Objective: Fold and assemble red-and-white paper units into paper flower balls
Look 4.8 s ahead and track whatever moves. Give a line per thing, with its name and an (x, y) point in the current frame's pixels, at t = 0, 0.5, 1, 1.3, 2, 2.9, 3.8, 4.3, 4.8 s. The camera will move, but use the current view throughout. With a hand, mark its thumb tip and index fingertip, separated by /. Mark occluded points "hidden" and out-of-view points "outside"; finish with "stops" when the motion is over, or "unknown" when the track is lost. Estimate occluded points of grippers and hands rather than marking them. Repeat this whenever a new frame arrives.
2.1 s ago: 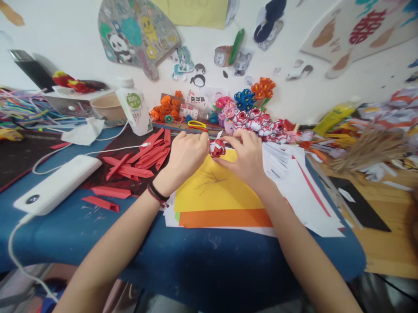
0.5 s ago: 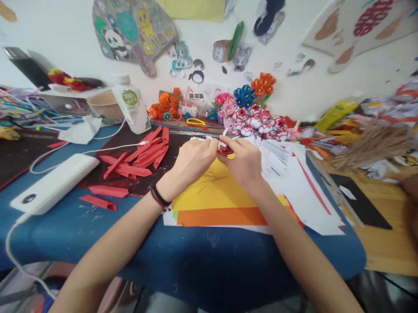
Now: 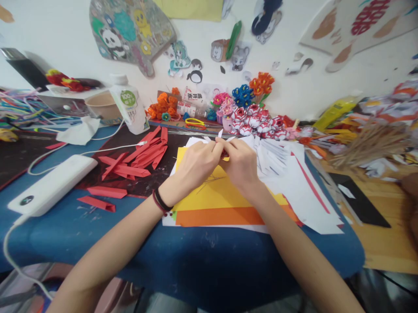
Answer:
red-and-white paper flower ball: (223, 147) (226, 137) (223, 142) (220, 143) (220, 137) (221, 142) (215, 148) stops
left hand: (216, 149)/(216, 155) (211, 133)/(207, 129) (224, 141)/(217, 139) (224, 144)/(214, 142) (217, 137)/(216, 135) (218, 136)/(214, 146) (215, 139)/(216, 143) (214, 140)/(213, 146) (212, 141)/(211, 146)
right hand: (221, 151)/(215, 139) (222, 145)/(223, 125) (216, 152)/(216, 130) (215, 153)/(213, 132) (218, 148)/(222, 121) (214, 154)/(218, 133) (214, 154)/(214, 138) (214, 156)/(216, 144) (213, 156)/(218, 147)

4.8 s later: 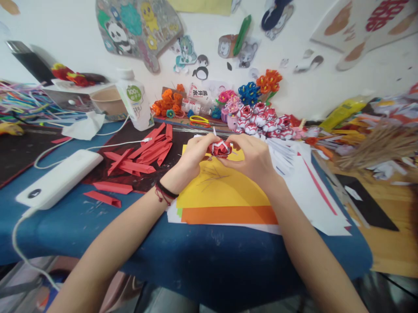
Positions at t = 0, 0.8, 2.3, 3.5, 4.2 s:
red-and-white paper flower ball: (221, 149) (222, 143) (227, 144) (224, 136) (221, 136)
left hand: (220, 139)/(218, 144) (219, 134)/(218, 138) (225, 142)/(222, 136) (221, 132)/(220, 128) (219, 130)/(216, 128)
right hand: (220, 154)/(225, 145) (221, 153)/(223, 134) (222, 151)/(232, 139) (225, 146)/(226, 125) (227, 142)/(226, 127)

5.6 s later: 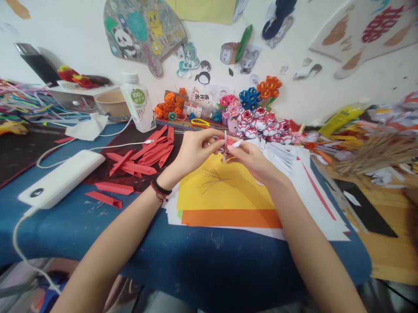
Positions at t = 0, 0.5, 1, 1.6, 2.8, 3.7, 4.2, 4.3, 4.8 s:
red-and-white paper flower ball: (226, 146) (224, 154) (225, 155) (228, 154) (221, 147) (221, 152) (223, 151) (223, 152) (223, 147)
left hand: (224, 141)/(226, 138) (216, 148)/(223, 148) (225, 151)/(227, 150) (226, 151)/(227, 153) (218, 154)/(220, 153) (220, 163)/(217, 166) (221, 161)/(218, 164) (221, 162)/(218, 164) (224, 152)/(220, 154)
right hand: (227, 146)/(219, 143) (225, 149)/(222, 140) (224, 155)/(219, 149) (228, 151)/(222, 140) (227, 153)/(228, 156) (231, 164)/(233, 168) (232, 163)/(236, 166) (233, 164)/(236, 166) (226, 153)/(230, 156)

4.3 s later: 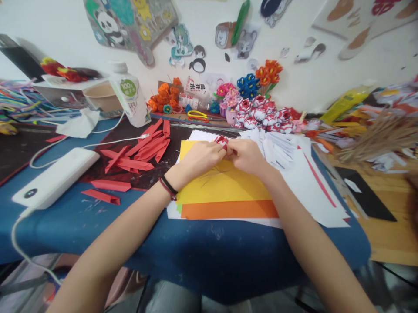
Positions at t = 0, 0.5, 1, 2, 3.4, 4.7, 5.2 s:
red-and-white paper flower ball: (221, 143) (221, 139) (224, 147) (227, 156) (237, 137) (231, 135) (229, 141)
left hand: (220, 154)/(217, 156) (222, 144)/(218, 146) (224, 144)/(221, 144) (226, 151)/(225, 151) (226, 136)/(221, 134) (218, 134)/(213, 144) (220, 135)/(215, 143)
right hand: (232, 156)/(234, 158) (224, 145)/(228, 148) (227, 146)/(233, 149) (227, 150)/(231, 153) (244, 124)/(227, 129) (221, 145)/(227, 126) (227, 135)/(223, 140)

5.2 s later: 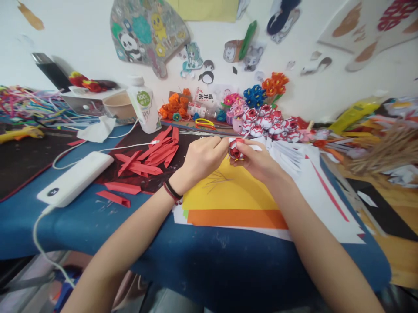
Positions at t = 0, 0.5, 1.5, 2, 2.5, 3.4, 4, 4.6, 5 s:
red-and-white paper flower ball: (236, 150) (238, 150) (236, 158) (232, 154) (231, 156) (230, 148) (232, 153) stops
left hand: (227, 143)/(223, 151) (229, 148)/(228, 150) (232, 145)/(236, 144) (227, 144)/(231, 144) (232, 145)/(229, 146) (226, 140)/(225, 141) (230, 146)/(225, 151) (232, 146)/(227, 152) (230, 147)/(229, 150)
right hand: (235, 143)/(231, 148) (234, 141)/(230, 140) (231, 152)/(230, 165) (239, 160)/(223, 150) (229, 160)/(221, 150) (229, 150)/(227, 141) (231, 146)/(232, 149) (236, 145)/(234, 151) (230, 148)/(237, 155)

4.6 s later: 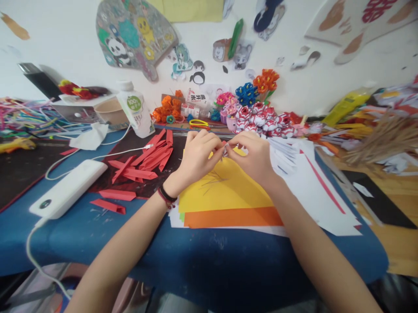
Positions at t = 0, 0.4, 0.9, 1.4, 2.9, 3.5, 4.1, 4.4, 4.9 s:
red-and-white paper flower ball: (224, 151) (224, 153) (224, 155) (226, 156) (223, 150) (227, 142) (220, 147) (223, 147) (223, 144)
left hand: (225, 146)/(221, 152) (223, 147)/(223, 150) (222, 150)/(223, 153) (224, 149)/(222, 152) (215, 142)/(217, 146) (218, 136)/(208, 149) (211, 139)/(209, 146) stops
right hand: (229, 145)/(227, 151) (222, 148)/(231, 154) (226, 152)/(229, 156) (230, 149)/(231, 151) (226, 148)/(218, 144) (219, 149)/(228, 134) (219, 154)/(228, 129) (211, 157)/(224, 132) (215, 153)/(220, 131)

